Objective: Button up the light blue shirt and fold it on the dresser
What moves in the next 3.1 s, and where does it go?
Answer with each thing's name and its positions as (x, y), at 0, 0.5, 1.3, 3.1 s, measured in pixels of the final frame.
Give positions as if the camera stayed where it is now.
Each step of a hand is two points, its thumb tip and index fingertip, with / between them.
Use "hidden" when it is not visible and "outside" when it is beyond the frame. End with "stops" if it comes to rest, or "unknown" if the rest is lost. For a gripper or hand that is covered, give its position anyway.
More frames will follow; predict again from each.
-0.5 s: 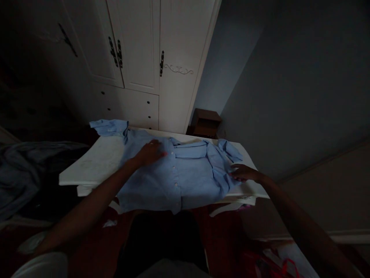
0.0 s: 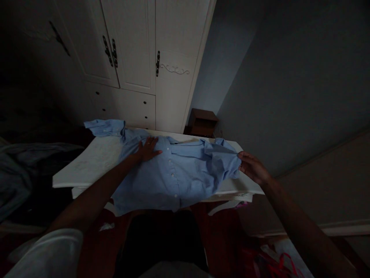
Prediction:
light blue button-up shirt: (172, 170) (169, 168) (170, 171) (165, 167)
left hand: (161, 151)/(157, 139) (158, 144)/(155, 136) unknown
right hand: (237, 156)/(238, 160) (218, 174)/(217, 170) (224, 191)/(220, 181) (191, 144)/(194, 142)

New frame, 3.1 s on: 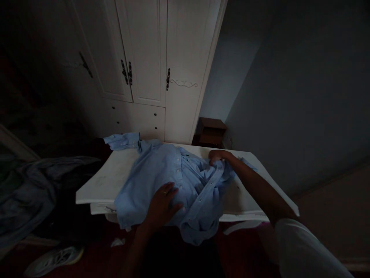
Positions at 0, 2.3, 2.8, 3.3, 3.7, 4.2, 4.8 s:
light blue button-up shirt: (180, 181) (186, 179) (191, 176) (190, 177) (193, 175) (188, 181) (187, 183)
left hand: (181, 204)/(178, 190) (179, 210)/(175, 198) (200, 203)/(196, 189) (196, 204)/(195, 190) (194, 204)/(193, 186) (167, 211)/(169, 209) (166, 213)/(167, 205)
right hand: (205, 157)/(208, 155) (255, 182)/(257, 171) (274, 159)/(276, 156) (252, 173)/(250, 165) (215, 254)/(206, 236) (221, 231)/(216, 232) (221, 213)/(217, 206)

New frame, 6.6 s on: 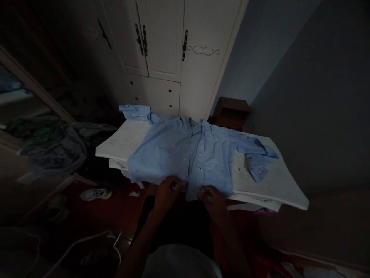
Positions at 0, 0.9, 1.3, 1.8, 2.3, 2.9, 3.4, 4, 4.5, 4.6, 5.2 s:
light blue button-up shirt: (193, 154) (190, 157) (185, 157) (185, 154) (186, 155) (188, 153) (187, 153) (188, 154) (188, 155) (188, 155) (185, 154)
left hand: (182, 183)/(178, 184) (182, 185)/(185, 184) (181, 184)/(186, 183) (180, 182)/(187, 182) (182, 182)/(186, 180) (183, 182)/(187, 180) (182, 184)/(187, 178) (182, 182)/(187, 182) (181, 181)/(185, 181) (181, 181)/(185, 181) (183, 185)/(182, 179)
right hand: (202, 192)/(201, 189) (193, 189)/(191, 188) (189, 189)/(188, 185) (183, 184)/(187, 179) (186, 184)/(190, 178) (188, 185)/(189, 179) (187, 182)/(190, 177) (184, 183)/(187, 177) (186, 183)/(191, 177) (186, 183)/(190, 177) (182, 187)/(186, 174)

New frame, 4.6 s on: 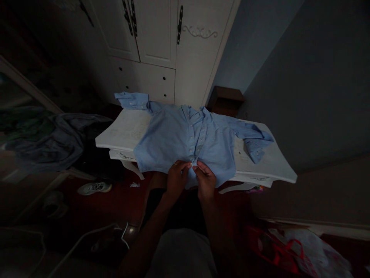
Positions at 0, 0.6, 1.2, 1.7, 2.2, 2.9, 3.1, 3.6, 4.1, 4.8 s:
right hand: (195, 167)/(197, 162) (192, 170)/(193, 159) (194, 171)/(194, 156) (195, 170)/(194, 158) (193, 168)/(188, 158) (191, 166)/(190, 168) (191, 166)/(189, 168) (192, 166)/(188, 166) (191, 166)/(189, 166) (193, 166)/(191, 162)

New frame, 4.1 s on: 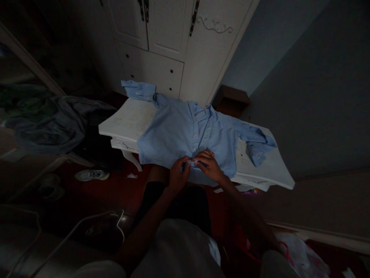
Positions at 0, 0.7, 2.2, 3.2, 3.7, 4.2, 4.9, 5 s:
light blue button-up shirt: (196, 136) (198, 136) (197, 137) (193, 142) (192, 144) (194, 144) (197, 141) (197, 140)
left hand: (189, 164)/(189, 159) (189, 164)/(189, 160) (190, 166)/(188, 175) (130, 155)/(128, 155) (125, 154)/(127, 155) unknown
right hand: (194, 163)/(191, 162) (196, 163)/(194, 159) (194, 167)/(192, 172) unknown

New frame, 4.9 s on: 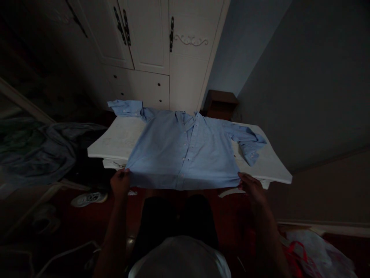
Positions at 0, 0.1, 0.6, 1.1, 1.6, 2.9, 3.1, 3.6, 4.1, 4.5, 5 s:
left hand: (128, 170)/(129, 171) (126, 171)/(126, 168) (183, 161)/(185, 160) (183, 158)/(186, 158) (184, 158)/(188, 158) (185, 161)/(185, 155) (183, 161)/(184, 157) (182, 160)/(183, 159) (185, 161)/(184, 158) (183, 160)/(183, 159) (182, 158)/(180, 158)
right hand: (240, 173)/(241, 181) (243, 171)/(242, 177) (195, 159)/(185, 157) (187, 159)/(187, 161) (187, 159)/(185, 160) (187, 159)/(184, 160) (188, 158)/(185, 160) (187, 157)/(185, 158) (188, 157)/(185, 158) (188, 157)/(185, 155) (186, 159)/(185, 160)

